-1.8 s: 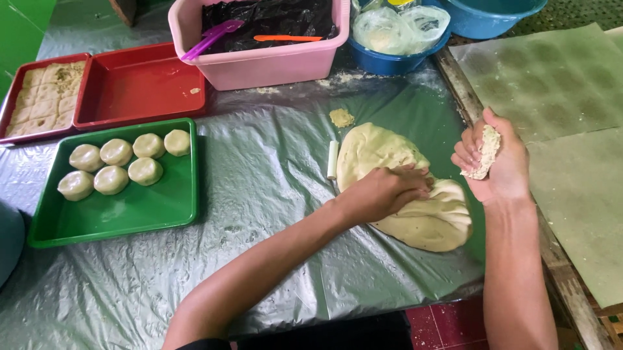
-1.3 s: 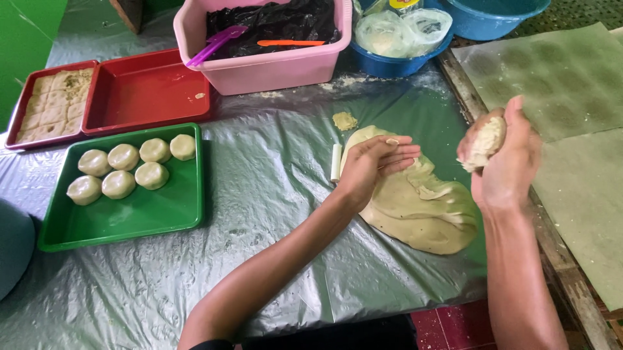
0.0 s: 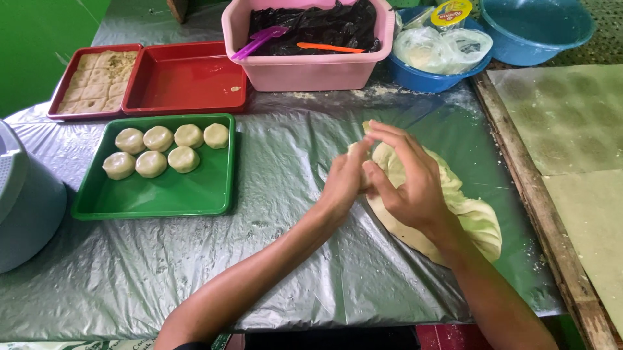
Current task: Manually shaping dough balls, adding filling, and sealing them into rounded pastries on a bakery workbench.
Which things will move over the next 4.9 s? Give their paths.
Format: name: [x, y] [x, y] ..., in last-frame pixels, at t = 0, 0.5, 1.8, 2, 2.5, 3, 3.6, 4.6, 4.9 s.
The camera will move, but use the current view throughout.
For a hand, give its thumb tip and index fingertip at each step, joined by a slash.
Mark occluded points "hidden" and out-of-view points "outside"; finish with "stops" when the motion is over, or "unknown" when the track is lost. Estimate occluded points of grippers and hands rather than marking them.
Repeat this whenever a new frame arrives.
small pale dough piece: [362, 170] [418, 170] [361, 172] [339, 183] [337, 177] [335, 171] [327, 197] [285, 193] [345, 204]
left hand: [369, 136]/[380, 170] [373, 129]/[426, 170] [388, 154]/[395, 138] [363, 159]/[366, 170] [295, 138]/[298, 173] [271, 140]/[337, 156] [300, 180]/[324, 142] [254, 152]/[230, 109] [354, 265]/[339, 162]
right hand: [363, 163]/[368, 134] [396, 151]/[393, 159] [348, 200]/[361, 137] [349, 181]/[350, 138] [286, 172]/[286, 138] [309, 160]/[306, 153] [329, 166]/[332, 115] [301, 200]/[287, 155] [366, 152]/[320, 124]

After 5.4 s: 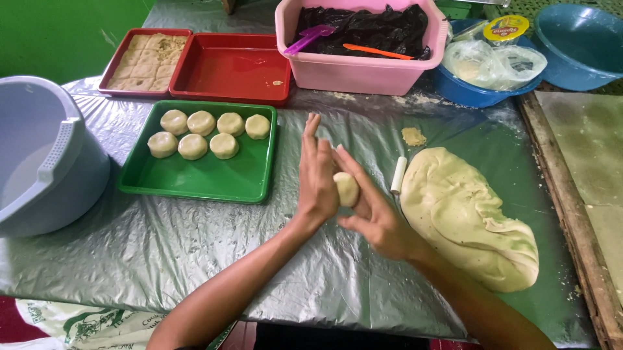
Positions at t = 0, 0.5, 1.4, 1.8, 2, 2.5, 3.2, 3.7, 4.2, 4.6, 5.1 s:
small pale dough piece: [346, 189] [366, 163] [365, 186] [365, 183] [366, 191] [364, 192] [369, 186] [369, 188] [369, 188] [368, 188] [360, 187]
left hand: [324, 144]/[319, 116] [373, 174]/[370, 155] [377, 183]/[376, 176] [376, 191]/[366, 154] [375, 197]/[364, 154] [371, 179]/[355, 139] [374, 194]/[355, 141] [371, 178]/[354, 134] [379, 192]/[360, 137] [381, 203]/[361, 135] [369, 181]/[351, 132]
right hand: [336, 215]/[340, 148] [351, 173]/[367, 146] [346, 196]/[342, 154] [346, 194]/[348, 155] [347, 202]/[340, 160] [336, 207]/[343, 184] [348, 195]/[347, 168] [343, 199]/[345, 165] [346, 195]/[345, 168] [350, 196]/[346, 173] [344, 203]/[340, 156]

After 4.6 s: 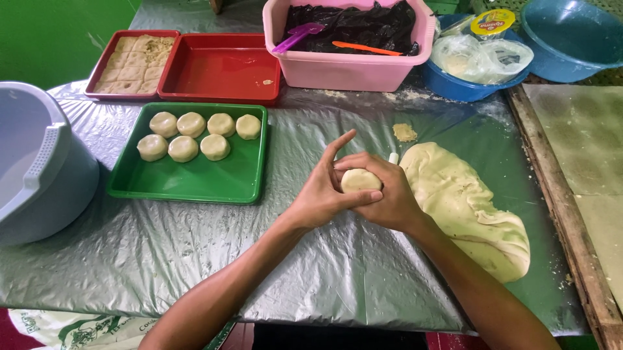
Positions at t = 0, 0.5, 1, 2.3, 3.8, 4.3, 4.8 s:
small pale dough piece: [360, 184] [352, 183] [359, 183] [351, 174] [361, 180] [360, 177] [363, 182]
left hand: [373, 198]/[352, 130] [361, 176]/[342, 128] [364, 177]/[342, 128] [356, 164]/[341, 126] [370, 186]/[354, 132] [368, 193]/[351, 128] [364, 174]/[352, 132]
right hand: [342, 192]/[338, 169] [336, 199]/[331, 152] [334, 194]/[336, 160] [341, 196]/[340, 156] [343, 185]/[345, 155] [346, 188]/[343, 154] [337, 191]/[346, 160]

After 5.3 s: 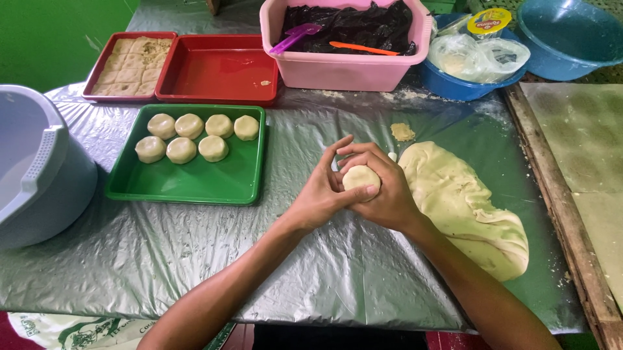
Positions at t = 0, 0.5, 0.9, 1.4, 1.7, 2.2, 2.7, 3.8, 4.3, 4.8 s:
small pale dough piece: [361, 182] [358, 184] [363, 179] [360, 179] [351, 169] [348, 164] [338, 170] [336, 183] stops
left hand: [368, 189]/[349, 137] [367, 191]/[347, 136] [364, 181]/[343, 140] [365, 182]/[343, 136] [359, 172]/[342, 133] [362, 177]/[357, 156] [363, 185]/[350, 167] [374, 199]/[360, 184] [370, 200]/[360, 185] [364, 202]/[356, 186]
right hand: [334, 191]/[341, 172] [334, 193]/[336, 176] [337, 186]/[341, 171] [336, 187]/[339, 169] [336, 192]/[338, 147] [350, 178]/[342, 148] [344, 178]/[336, 159] [335, 191]/[321, 174] [334, 191]/[319, 176] [340, 184]/[323, 168]

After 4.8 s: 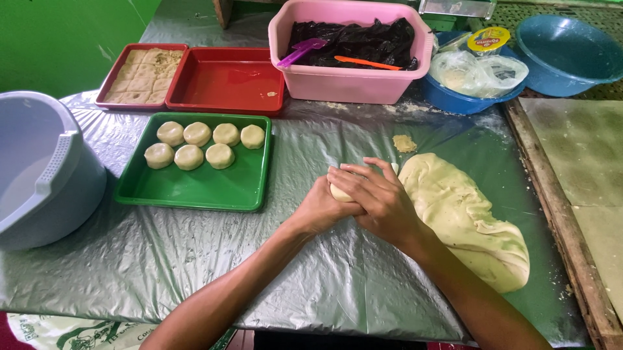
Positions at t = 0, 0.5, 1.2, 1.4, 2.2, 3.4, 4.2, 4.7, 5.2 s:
small pale dough piece: [342, 190] [342, 190] [336, 174] [340, 178] [361, 197] [365, 194] [370, 194] [368, 195] [363, 187]
left hand: [368, 211]/[359, 195] [370, 208]/[359, 194] [362, 183]/[354, 168] [347, 166]/[353, 159] [368, 193]/[349, 152] [368, 193]/[346, 152] [374, 201]/[352, 155] [374, 201]/[350, 149] [369, 192]/[347, 149]
right hand: [344, 193]/[327, 177] [348, 192]/[327, 174] [338, 204]/[344, 149] [334, 202]/[339, 155] [336, 206]/[336, 168] [340, 203]/[345, 176] [346, 196]/[350, 187] [347, 202]/[342, 187] [343, 202]/[343, 164]

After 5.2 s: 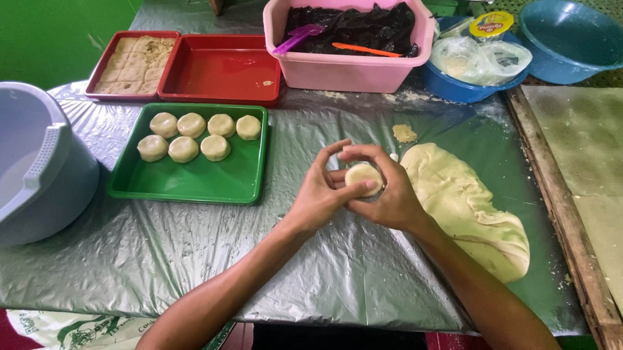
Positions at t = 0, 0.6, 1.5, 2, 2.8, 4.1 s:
small pale dough piece: [363, 180] [348, 162] [345, 166] [329, 176] [334, 196] [348, 179]
left hand: [369, 185]/[346, 141] [339, 153]/[344, 144] [339, 153]/[343, 141] [313, 144]/[341, 151] [306, 141]/[364, 157] [350, 164]/[361, 179]
right hand: [343, 195]/[343, 156] [338, 185]/[351, 135] [344, 185]/[344, 142] [330, 201]/[337, 149] [326, 212]/[331, 177] [357, 182]/[341, 156]

